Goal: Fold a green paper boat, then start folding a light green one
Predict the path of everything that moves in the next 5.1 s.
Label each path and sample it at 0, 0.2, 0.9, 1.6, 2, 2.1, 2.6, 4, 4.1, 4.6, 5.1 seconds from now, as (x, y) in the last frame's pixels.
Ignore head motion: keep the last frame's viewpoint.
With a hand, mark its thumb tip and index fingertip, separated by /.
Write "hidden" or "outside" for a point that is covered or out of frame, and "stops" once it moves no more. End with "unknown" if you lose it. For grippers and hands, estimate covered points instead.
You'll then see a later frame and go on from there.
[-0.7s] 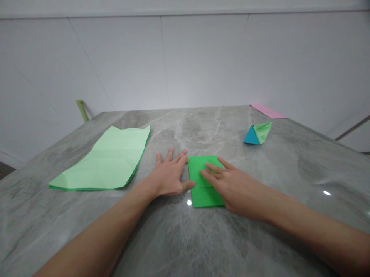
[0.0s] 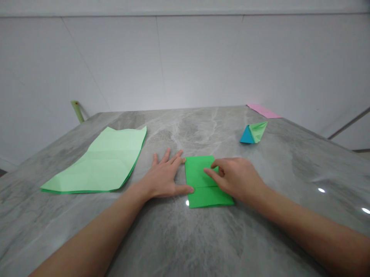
bright green folded paper: (205, 182) (205, 184) (206, 176) (207, 180) (204, 178) (203, 175) (200, 160) (194, 171) stops
left hand: (195, 193)/(187, 160) (192, 177)/(187, 159) (188, 177)/(185, 166) (189, 178)/(183, 170) (188, 173)/(186, 160) (188, 169)/(186, 161) (180, 158)/(182, 157) (182, 168)/(189, 160) (183, 174)/(191, 167) (184, 192)/(197, 173) (187, 197)/(197, 177)
right hand: (207, 170)/(214, 174) (200, 179)/(207, 175) (206, 172)/(213, 170) (205, 173)/(211, 170) (204, 168)/(208, 170) (203, 167)/(207, 169) (207, 163)/(208, 145) (214, 176)/(193, 177) (215, 180)/(193, 178) (208, 184)/(199, 186) (201, 173)/(209, 178)

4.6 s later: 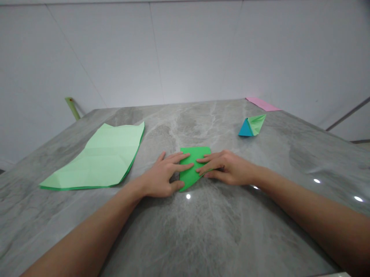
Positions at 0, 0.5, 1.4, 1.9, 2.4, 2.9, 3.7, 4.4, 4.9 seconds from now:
bright green folded paper: (194, 165) (195, 165) (196, 165) (199, 171) stops
left hand: (183, 185)/(195, 166) (186, 190)/(196, 170) (195, 195)/(196, 167) (189, 192)/(199, 158) (199, 195)/(197, 153) (196, 195)/(197, 153) (193, 194)/(191, 154) (197, 203)/(191, 152) (196, 194)/(191, 153)
right hand: (206, 176)/(197, 178) (199, 166)/(207, 171) (197, 165)/(206, 170) (198, 167)/(205, 172) (196, 168)/(198, 171) (195, 168)/(198, 171) (195, 168)/(201, 172) (195, 166)/(193, 162) (195, 166)/(193, 163)

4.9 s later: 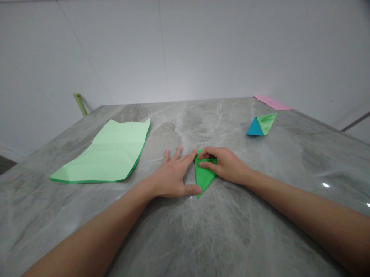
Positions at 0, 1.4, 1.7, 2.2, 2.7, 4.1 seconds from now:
left hand: (202, 193)/(198, 151) (205, 196)/(199, 156) (205, 199)/(199, 154) (205, 200)/(200, 155) (204, 200)/(200, 153) (206, 193)/(198, 154)
right hand: (201, 164)/(200, 161) (201, 164)/(200, 163) (201, 164)/(199, 163) (200, 163)/(199, 163) (199, 174)/(195, 158) (221, 162)/(214, 135)

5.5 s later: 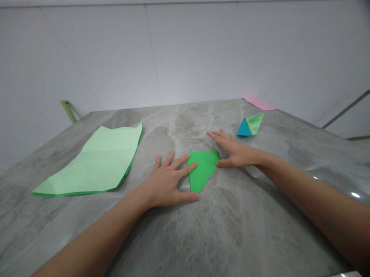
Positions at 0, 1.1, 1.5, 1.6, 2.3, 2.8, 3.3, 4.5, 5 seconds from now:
right hand: (216, 164)/(208, 133) (213, 164)/(205, 136) (215, 158)/(210, 131) (215, 159)/(210, 132) (211, 170)/(202, 139) (206, 179)/(196, 146) (199, 194)/(188, 154) (198, 200)/(187, 155) (200, 194)/(189, 154)

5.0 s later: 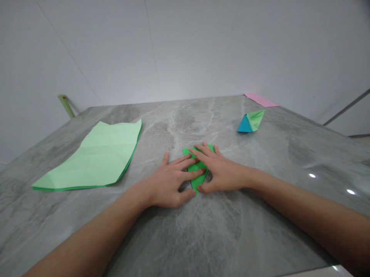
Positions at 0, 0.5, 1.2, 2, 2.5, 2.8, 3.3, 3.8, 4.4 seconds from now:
bright green folded paper: (198, 165) (198, 165) (198, 164) (193, 163) (192, 155) (190, 142) (191, 126) (214, 163) (200, 157)
left hand: (193, 195)/(208, 173) (193, 195)/(207, 174) (193, 193)/(207, 173) (195, 193)/(197, 158) (186, 159)/(195, 157) (174, 147)/(178, 158) (180, 153)/(183, 139) (177, 159)/(193, 140) (182, 147)/(186, 147)
right hand: (200, 190)/(189, 150) (205, 177)/(198, 142) (212, 160)/(208, 133) (201, 174)/(194, 165) (201, 149)/(199, 135) (198, 168)/(190, 160) (203, 148)/(192, 146) (219, 128)/(197, 146) (202, 148)/(200, 146)

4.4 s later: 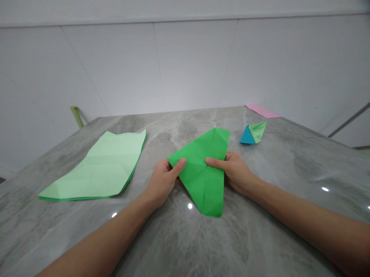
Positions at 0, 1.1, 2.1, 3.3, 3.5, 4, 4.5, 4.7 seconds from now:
bright green folded paper: (203, 169) (202, 172) (211, 198) (189, 149) (183, 145) (191, 151) (189, 150) (186, 149)
left hand: (186, 159)/(189, 158) (183, 157)/(186, 164) (201, 187)/(194, 199) (193, 169)/(191, 170) (191, 164)/(190, 162) (199, 172)/(198, 168) (196, 170)/(195, 168) (194, 167)/(192, 165)
right hand: (205, 160)/(203, 158) (202, 168)/(200, 161) (209, 157)/(210, 156) (212, 152)/(212, 150) (205, 163)/(198, 148) (200, 180)/(188, 160) (212, 155)/(205, 141) (219, 141)/(219, 125)

